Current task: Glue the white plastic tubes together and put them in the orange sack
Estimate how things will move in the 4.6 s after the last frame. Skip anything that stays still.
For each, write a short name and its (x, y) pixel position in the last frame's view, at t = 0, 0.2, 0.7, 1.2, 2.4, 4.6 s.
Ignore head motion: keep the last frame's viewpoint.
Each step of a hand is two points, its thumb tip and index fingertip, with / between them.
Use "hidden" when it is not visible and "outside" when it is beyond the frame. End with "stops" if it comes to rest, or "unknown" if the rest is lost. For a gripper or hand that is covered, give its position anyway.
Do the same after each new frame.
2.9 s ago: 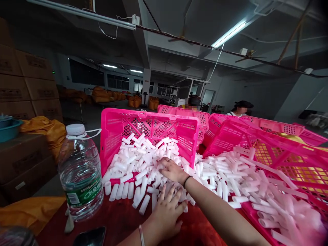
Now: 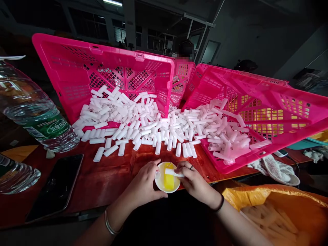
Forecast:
narrow white plastic tube: (174, 173) (174, 174) (174, 180) (173, 181) (173, 181) hidden
left hand: (164, 197)/(161, 173) (165, 199)/(162, 172) (165, 198)/(163, 174) (166, 196)/(164, 173) (167, 193)/(162, 173) (155, 154)/(159, 154)
right hand: (179, 176)/(173, 171) (178, 175)/(174, 172) (180, 185)/(177, 183) (180, 188)/(175, 182) (182, 189)/(177, 188) (191, 141)/(194, 139)

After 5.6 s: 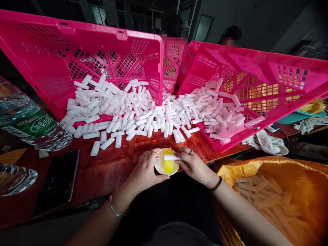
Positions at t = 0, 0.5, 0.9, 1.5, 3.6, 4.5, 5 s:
narrow white plastic tube: (172, 157) (173, 163) (174, 163) (172, 166) hidden hidden hidden
short white plastic tube: hidden hidden hidden hidden hidden (140, 159) (153, 162)
left hand: (165, 176)/(162, 155) (165, 177)/(162, 155) (166, 177)/(161, 153) (165, 177)/(161, 153) (132, 150)/(131, 142) (132, 163)/(142, 157) (159, 170)/(157, 159)
right hand: (177, 161)/(172, 159) (178, 167)/(173, 162) (178, 167)/(175, 161) (181, 174)/(174, 175) unknown

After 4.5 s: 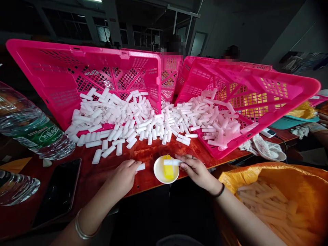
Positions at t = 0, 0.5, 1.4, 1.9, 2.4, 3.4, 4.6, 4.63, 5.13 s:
short white plastic tube: (140, 167) (153, 169) (159, 167) (158, 168) (159, 167) (153, 166) (179, 188) (179, 188) (182, 195)
narrow white plastic tube: (173, 162) (174, 163) (173, 170) (173, 172) (172, 175) (176, 167) (190, 183) (190, 183) (190, 189)
left hand: (133, 171)/(142, 164) (159, 177)/(157, 166) (167, 185)/(163, 160) (166, 185)/(162, 159) (166, 184)/(163, 160) (157, 169)/(157, 165) (180, 195)/(180, 192) (180, 195)/(181, 190) (190, 199)/(189, 200)
right hand: (182, 165)/(175, 159) (179, 167)/(174, 162) (178, 173)/(174, 168) (181, 177)/(174, 170) (180, 180)/(174, 175) (183, 173)/(180, 165) (195, 173)/(194, 188) (193, 172)/(195, 188) (188, 175)/(192, 192)

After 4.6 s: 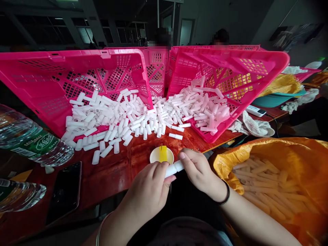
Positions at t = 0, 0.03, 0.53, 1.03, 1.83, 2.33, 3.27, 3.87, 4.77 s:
short white plastic tube: (168, 172) (169, 172) (172, 177) hidden hidden hidden hidden hidden hidden
thin toothpick: hidden hidden (161, 146) (161, 146) (160, 149) (167, 148) (170, 166) (160, 148) (156, 146)
left hand: (170, 177)/(171, 175) (170, 177)/(171, 174) (179, 180)/(180, 181) (160, 174)/(150, 144) (164, 173)/(152, 145) (163, 172)/(152, 145) (160, 172)/(149, 143) (161, 174)/(149, 144) (122, 155)/(127, 153)
right hand: (180, 156)/(182, 169) (179, 155)/(183, 169) (175, 159)/(181, 173) (198, 149)/(196, 143) (164, 146)/(162, 151) (167, 148)/(167, 150) (178, 162)/(173, 167) (168, 145)/(166, 151) (180, 136)/(177, 131)

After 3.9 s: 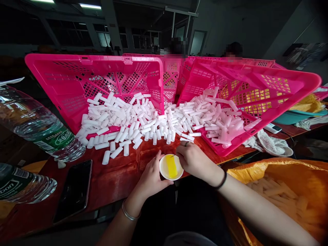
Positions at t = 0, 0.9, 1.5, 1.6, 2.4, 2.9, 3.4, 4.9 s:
short white plastic tube: hidden (136, 156) (161, 164) (161, 164) (161, 164) (160, 164) (158, 162) hidden
narrow white plastic tube: (187, 140) (187, 142) (174, 159) (176, 160) (176, 161) (176, 162) (184, 160) hidden
left hand: (170, 182)/(161, 149) (134, 158)/(138, 156) (173, 184)/(165, 158) (173, 185)/(165, 158) (172, 185)/(165, 160) (172, 185)/(165, 159) (167, 175)/(162, 159) (121, 152)/(121, 148)
right hand: (181, 154)/(179, 159) (191, 145)/(188, 139) (181, 163)/(174, 160) (181, 163)/(175, 158) (180, 162)/(176, 158) (182, 164)/(176, 162) (190, 162)/(186, 161) (215, 148)/(212, 146)

